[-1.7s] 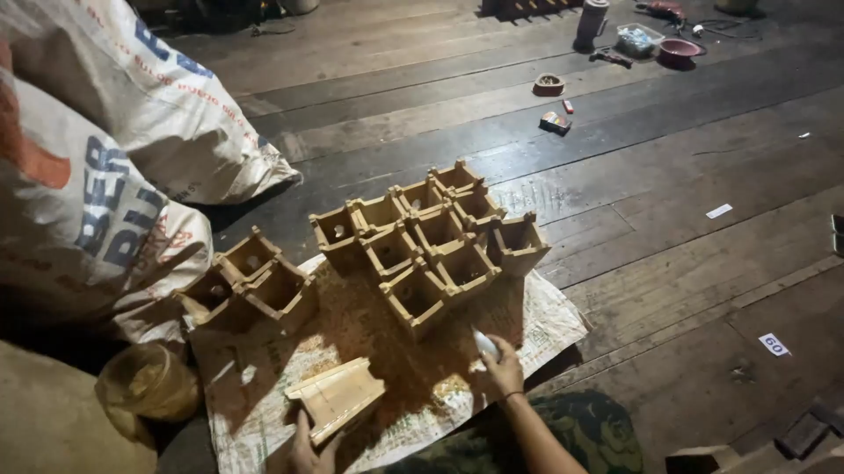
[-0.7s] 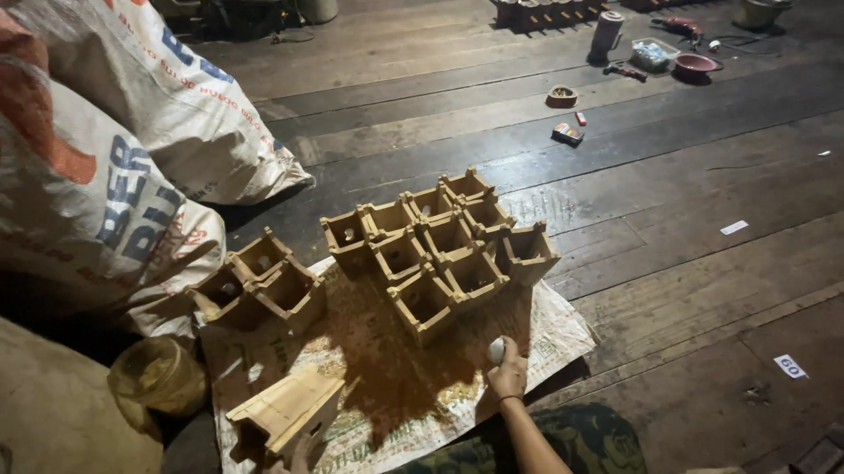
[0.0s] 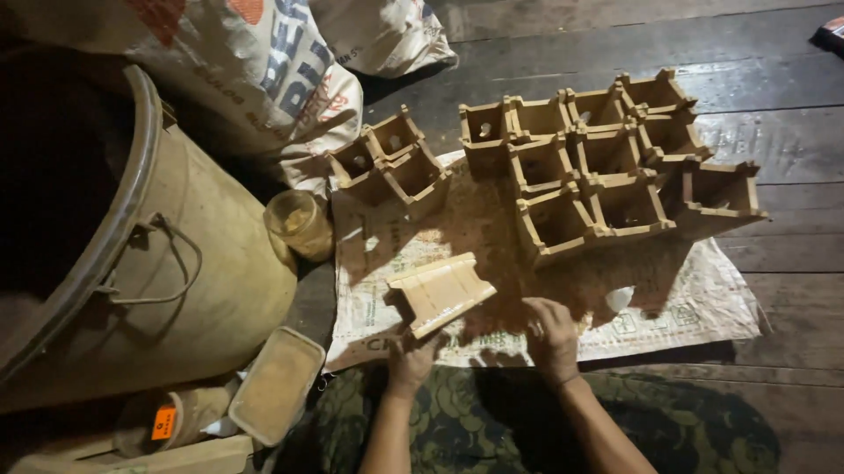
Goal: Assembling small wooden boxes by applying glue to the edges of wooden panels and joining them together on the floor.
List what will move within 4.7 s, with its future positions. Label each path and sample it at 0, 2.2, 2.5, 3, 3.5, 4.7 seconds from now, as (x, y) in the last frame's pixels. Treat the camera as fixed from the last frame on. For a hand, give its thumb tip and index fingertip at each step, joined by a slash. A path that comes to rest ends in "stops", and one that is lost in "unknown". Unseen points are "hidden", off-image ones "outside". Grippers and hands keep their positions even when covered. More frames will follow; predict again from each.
tapered wooden box: (442, 294) hidden (435, 316) (441, 322) (457, 329) (458, 330)
right hand: (538, 319)/(527, 300) (508, 339)/(511, 333) (553, 323)/(552, 314) (536, 326)/(522, 315) (500, 322)/(502, 315) (504, 313)/(505, 303)

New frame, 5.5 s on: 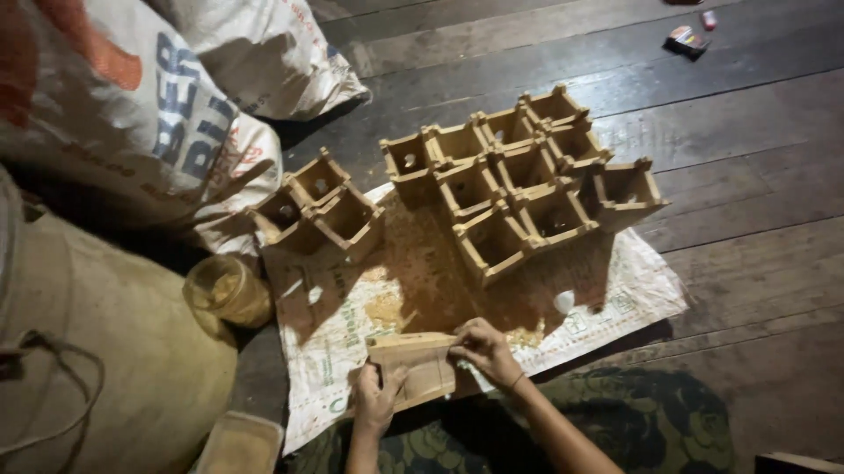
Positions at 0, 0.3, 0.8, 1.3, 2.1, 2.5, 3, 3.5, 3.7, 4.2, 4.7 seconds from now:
left hand: (403, 366)/(385, 377) (406, 366)/(382, 382) (406, 369)/(382, 382) (397, 378)/(388, 361) (404, 388)/(379, 357) (410, 383)/(382, 350) stops
right hand: (452, 349)/(457, 345) (451, 350)/(457, 337) (458, 336)/(456, 332) (450, 346)/(448, 320) (445, 346)/(449, 340) (440, 338)/(444, 324) (491, 340)/(483, 339) (437, 350)/(441, 343) (434, 347)/(440, 334) (437, 336)/(437, 323) (490, 339)/(483, 335)

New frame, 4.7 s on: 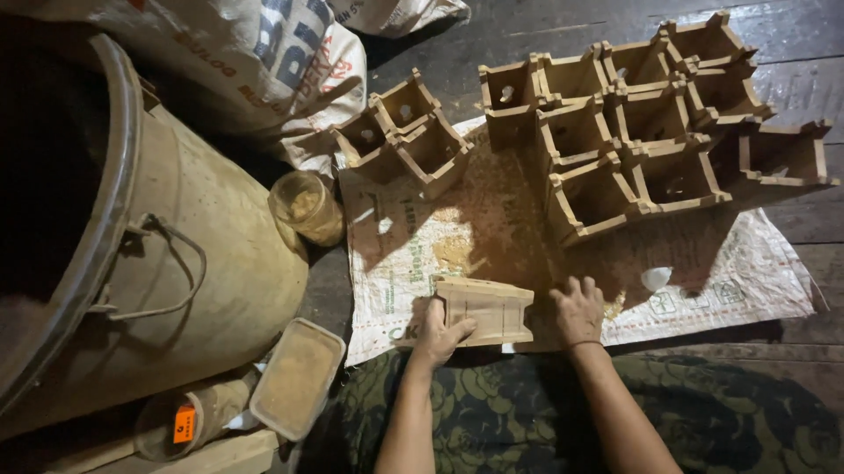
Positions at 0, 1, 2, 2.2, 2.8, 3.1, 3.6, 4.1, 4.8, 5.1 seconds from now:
left hand: (463, 324)/(442, 293) (464, 328)/(446, 292) (465, 329)/(449, 305) (472, 328)/(450, 298) (472, 329)/(448, 297) (475, 330)/(451, 297) (477, 330)/(449, 299) (476, 331)/(451, 299) (478, 333)/(450, 300) (474, 337)/(452, 304)
right hand: (558, 299)/(551, 295) (502, 285)/(499, 273) (561, 313)/(554, 295) (513, 294)/(511, 290) (471, 328)/(473, 298) (468, 324)/(468, 297) (471, 327)/(476, 295) (461, 326)/(463, 295) (488, 308)/(489, 281) (487, 291)/(481, 275)

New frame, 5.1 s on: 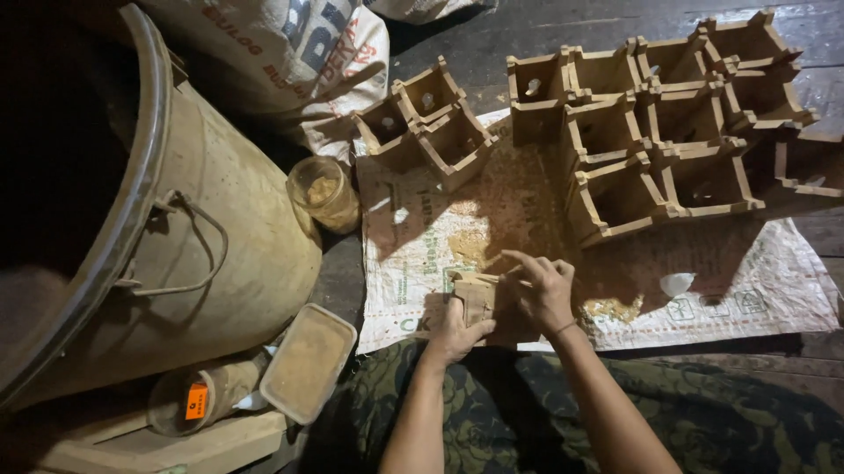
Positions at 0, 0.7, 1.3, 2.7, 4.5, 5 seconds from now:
tapered wooden box: (498, 308) (502, 309) (503, 307) (489, 301) (501, 297) (518, 313)
left hand: (486, 332)/(465, 298) (491, 323)/(465, 293) (498, 331)/(469, 299) (486, 325)/(456, 298) (481, 297)/(494, 294) (508, 335)/(493, 308)
right hand: (504, 287)/(499, 270) (554, 286)/(556, 269) (581, 305)/(576, 305) (534, 282)/(538, 280) (593, 312)/(597, 305) (530, 303)/(536, 301)

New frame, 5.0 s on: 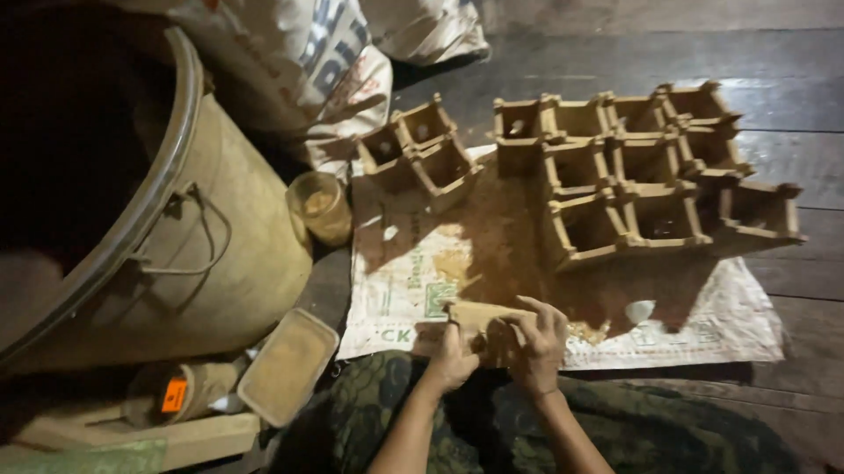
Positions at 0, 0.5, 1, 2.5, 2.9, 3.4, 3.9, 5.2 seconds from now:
left hand: (482, 354)/(470, 327) (483, 340)/(470, 310) (483, 351)/(472, 322) (462, 368)/(460, 348) (477, 366)/(465, 337) (472, 366)/(464, 333) (482, 362)/(457, 328) (482, 358)/(460, 329)
right hand: (501, 319)/(506, 318) (463, 344)/(457, 311) (457, 351)/(454, 312) (463, 310)/(462, 298) (504, 307)/(501, 278) (480, 327)/(490, 305) (552, 334)/(545, 333) (546, 329)/(547, 311)

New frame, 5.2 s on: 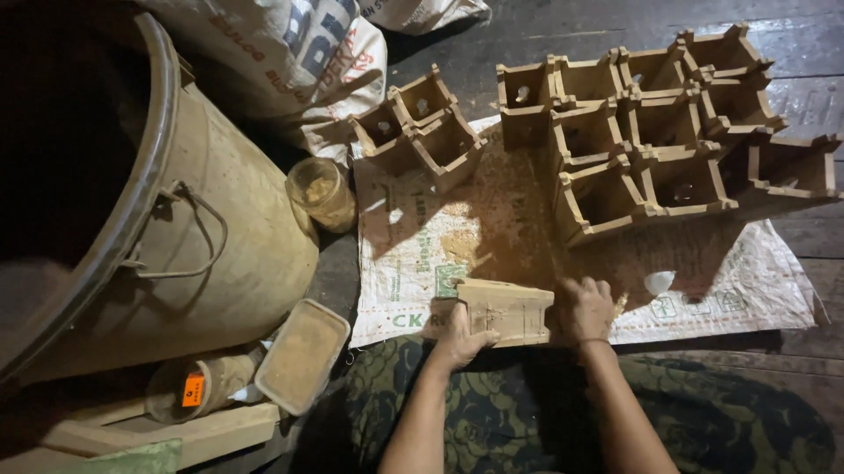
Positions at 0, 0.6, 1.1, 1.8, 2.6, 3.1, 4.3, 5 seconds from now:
left hand: (494, 337)/(471, 308) (498, 335)/(469, 304) (471, 341)/(469, 299) (471, 343)/(470, 318) (498, 337)/(471, 306) (500, 340)/(474, 307) (493, 338)/(471, 309) (491, 339)/(472, 305)
right hand: (559, 304)/(560, 285) (542, 286)/(546, 286) (500, 284)/(495, 284) (482, 287)/(475, 273) (567, 305)/(563, 305) (529, 289)/(534, 287) (572, 310)/(568, 306) (492, 310)/(496, 278)

